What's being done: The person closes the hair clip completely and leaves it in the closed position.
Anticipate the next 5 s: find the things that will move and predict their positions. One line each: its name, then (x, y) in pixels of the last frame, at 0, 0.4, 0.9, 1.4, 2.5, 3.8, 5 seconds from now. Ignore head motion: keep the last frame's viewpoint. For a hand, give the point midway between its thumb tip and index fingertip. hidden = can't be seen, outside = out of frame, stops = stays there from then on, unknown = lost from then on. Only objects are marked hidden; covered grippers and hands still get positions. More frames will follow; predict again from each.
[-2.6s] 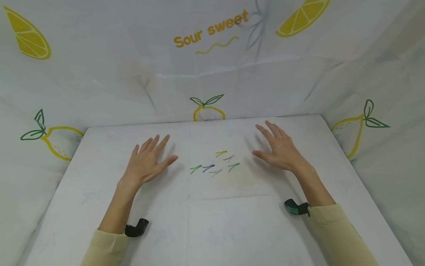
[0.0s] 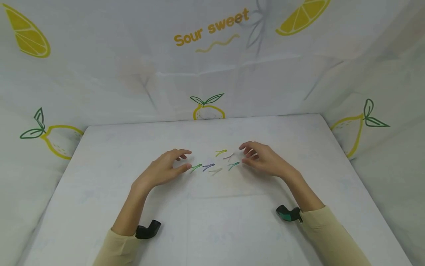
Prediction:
left hand: (194, 161) (197, 162) (203, 164) (210, 166) (224, 168) (232, 167) (235, 168)
right hand: (247, 156) (246, 158) (244, 159) (244, 162) stops

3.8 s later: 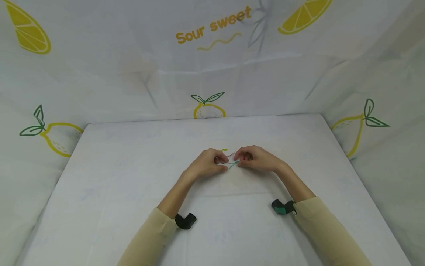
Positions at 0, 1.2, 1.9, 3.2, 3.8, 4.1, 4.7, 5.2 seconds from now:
teal snap hair clip: (234, 163) (234, 164) (234, 162) (231, 156) stops
left hand: (233, 166) (235, 167) (235, 167) (232, 157) stops

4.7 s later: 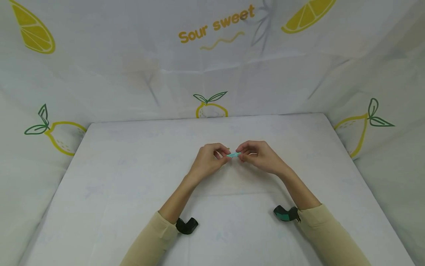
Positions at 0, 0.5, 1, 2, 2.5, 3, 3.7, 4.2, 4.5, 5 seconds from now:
teal snap hair clip: (234, 155) (235, 154) (235, 155) (235, 156) (236, 157) (236, 159) (236, 161) stops
left hand: (234, 158) (235, 159) (234, 159) (235, 160) (235, 162) (236, 163) (236, 165) stops
right hand: (244, 156) (245, 156) (246, 157) (246, 158) (247, 159) (246, 161) (247, 164) stops

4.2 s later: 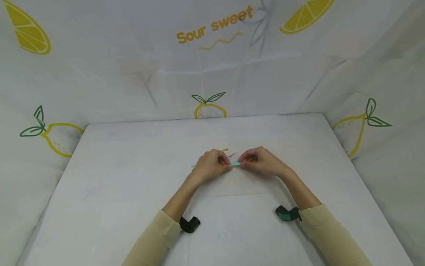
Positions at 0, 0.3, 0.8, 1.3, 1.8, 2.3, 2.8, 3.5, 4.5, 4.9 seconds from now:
left hand: (235, 168) (235, 169) (235, 169) (235, 169) (235, 169) (235, 170) (235, 169) (231, 164) (229, 159) (229, 160)
right hand: (245, 165) (245, 166) (246, 166) (246, 166) (246, 167) (246, 167) (245, 166) (245, 163) (242, 155) (242, 155)

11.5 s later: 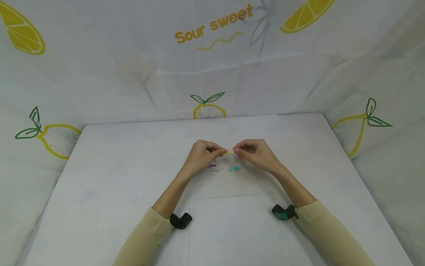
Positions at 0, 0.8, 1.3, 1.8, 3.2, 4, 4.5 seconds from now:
pink snap hair clip: (230, 150) (230, 151) (230, 152) (232, 154) (232, 159) (232, 162) (233, 163)
left hand: (230, 154) (229, 155) (229, 156) (230, 158) (231, 162) stops
right hand: (239, 152) (241, 153) (241, 154) (244, 155) (244, 162) stops

